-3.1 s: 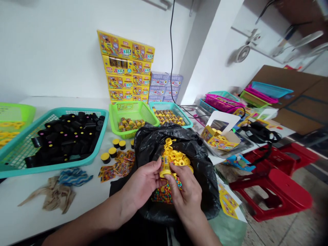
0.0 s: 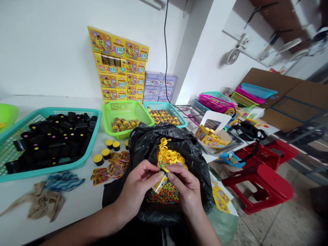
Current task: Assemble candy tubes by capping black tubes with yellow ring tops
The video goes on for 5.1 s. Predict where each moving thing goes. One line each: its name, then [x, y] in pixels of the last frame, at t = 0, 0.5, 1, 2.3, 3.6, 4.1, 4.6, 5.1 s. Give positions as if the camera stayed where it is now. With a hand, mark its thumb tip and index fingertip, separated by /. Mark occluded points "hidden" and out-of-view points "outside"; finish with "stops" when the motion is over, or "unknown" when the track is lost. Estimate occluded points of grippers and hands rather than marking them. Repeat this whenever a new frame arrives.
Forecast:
yellow-capped tube with printed sleeve: [161, 181] [161, 178] [162, 181] [159, 183] [169, 176] [165, 177] [166, 175] [165, 173]
left hand: [164, 175]/[161, 173] [161, 173]/[159, 172] [159, 175]/[159, 173] [160, 183]/[158, 175] [167, 169]/[163, 172] [164, 166]/[163, 174] [165, 162]/[165, 168] [166, 163]/[169, 167]
right hand: [169, 174]/[167, 171] [158, 186]/[163, 168] [157, 189]/[164, 172] [155, 191]/[161, 178] [169, 180]/[170, 175] [164, 183]/[166, 172] [165, 180]/[166, 168] [167, 178]/[164, 169]

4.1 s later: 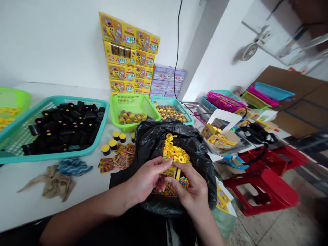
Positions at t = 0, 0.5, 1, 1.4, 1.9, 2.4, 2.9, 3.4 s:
yellow-capped tube with printed sleeve: [172, 172] [174, 170] [172, 168] [175, 165] [173, 167] stops
left hand: [173, 160]/[170, 168] [173, 156]/[172, 162] [174, 158]/[176, 162] [174, 157]/[177, 161] [176, 161]/[177, 164] [175, 162]/[176, 166] [173, 158]/[172, 162] [175, 160]/[176, 162]
right hand: [170, 177]/[173, 166] [172, 174]/[174, 162] [174, 172]/[171, 164] [175, 172]/[178, 162] stops

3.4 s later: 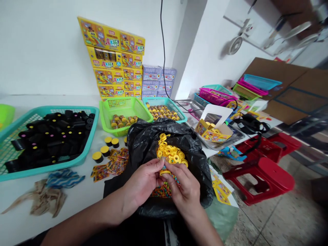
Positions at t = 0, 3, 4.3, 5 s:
black tube with yellow cap: [98, 157] [98, 157] [98, 159] [103, 167]
yellow printed label sleeve: hidden [100, 173] [83, 177] [99, 175]
left hand: [165, 160]/[167, 162] [95, 173]/[94, 176] [82, 175]/[78, 188] [107, 177]/[101, 181]
right hand: [168, 173]/[164, 165] [149, 186]/[147, 180] [98, 161]/[98, 158] [101, 167]/[110, 162]

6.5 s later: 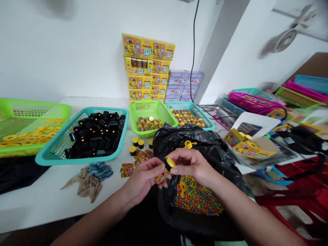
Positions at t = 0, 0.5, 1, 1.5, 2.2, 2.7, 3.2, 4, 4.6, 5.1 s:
black tube with yellow cap: [169, 165] [165, 166] [173, 167] [172, 161] [170, 160] [169, 159] [169, 158] [172, 156] stops
yellow printed label sleeve: [161, 177] [160, 175] [168, 167] [169, 158] [170, 157] stops
left hand: [166, 165]/[165, 170] [163, 162]/[164, 162] [169, 160]/[169, 159] [170, 152]/[171, 154] [170, 153]/[173, 154] [168, 151]/[171, 151] [169, 152]/[170, 154] [168, 152]/[171, 153] [170, 157]/[171, 159] [171, 155]/[173, 157]
right hand: [170, 173]/[167, 164] [165, 173]/[159, 157] [168, 172]/[173, 163] [172, 168]/[171, 156] [171, 167]/[172, 151] [174, 164]/[169, 152] [173, 164]/[171, 155] [175, 163]/[172, 154] [175, 164]/[169, 159] [177, 163]/[172, 157]

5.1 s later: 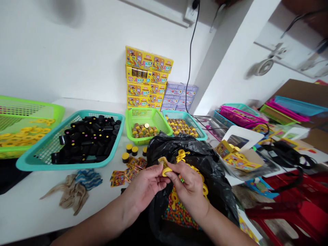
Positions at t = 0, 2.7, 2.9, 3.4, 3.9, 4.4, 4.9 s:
black tube with yellow cap: [126, 158] [126, 158] [126, 158] [126, 158] [126, 158] [126, 158] [137, 148]
left hand: [164, 163]/[165, 165] [155, 123]/[153, 120] [157, 118]/[155, 116] [123, 192]/[116, 193] [85, 195]/[103, 181] [104, 185]/[107, 183] [142, 176]/[137, 172]
right hand: [170, 172]/[165, 166] [167, 173]/[167, 177] [166, 176]/[164, 179] [162, 183]/[161, 185] [157, 178]/[158, 183] [126, 159]/[127, 155] [132, 151]/[136, 147]

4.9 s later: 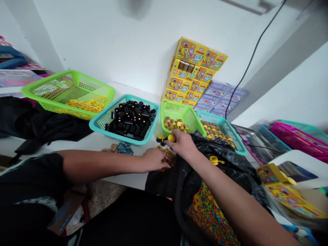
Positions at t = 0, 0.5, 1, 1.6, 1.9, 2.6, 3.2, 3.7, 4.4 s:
black tube with yellow cap: [171, 139] [203, 165] [216, 166] [220, 173] [219, 173] [221, 171] [223, 167] [221, 167] [214, 169]
yellow printed label sleeve: [167, 159] [162, 156] [194, 159] [214, 162] [209, 163] [212, 169] [212, 170] [209, 171] [208, 170]
left hand: [168, 166]/[163, 161] [164, 156]/[162, 153] [203, 157]/[196, 160] [220, 160]/[216, 166] [215, 162]/[208, 165] [217, 173]/[210, 169] [219, 173]/[213, 169] [220, 167]/[212, 166] [219, 163]/[213, 165]
right hand: [165, 141]/[170, 138] [195, 164]/[202, 166] [213, 164]/[214, 165] [218, 173]/[220, 173] [216, 176]/[221, 173] [225, 168]/[224, 169] [221, 168]/[222, 169] [226, 168]/[221, 160] [214, 167]/[212, 158]

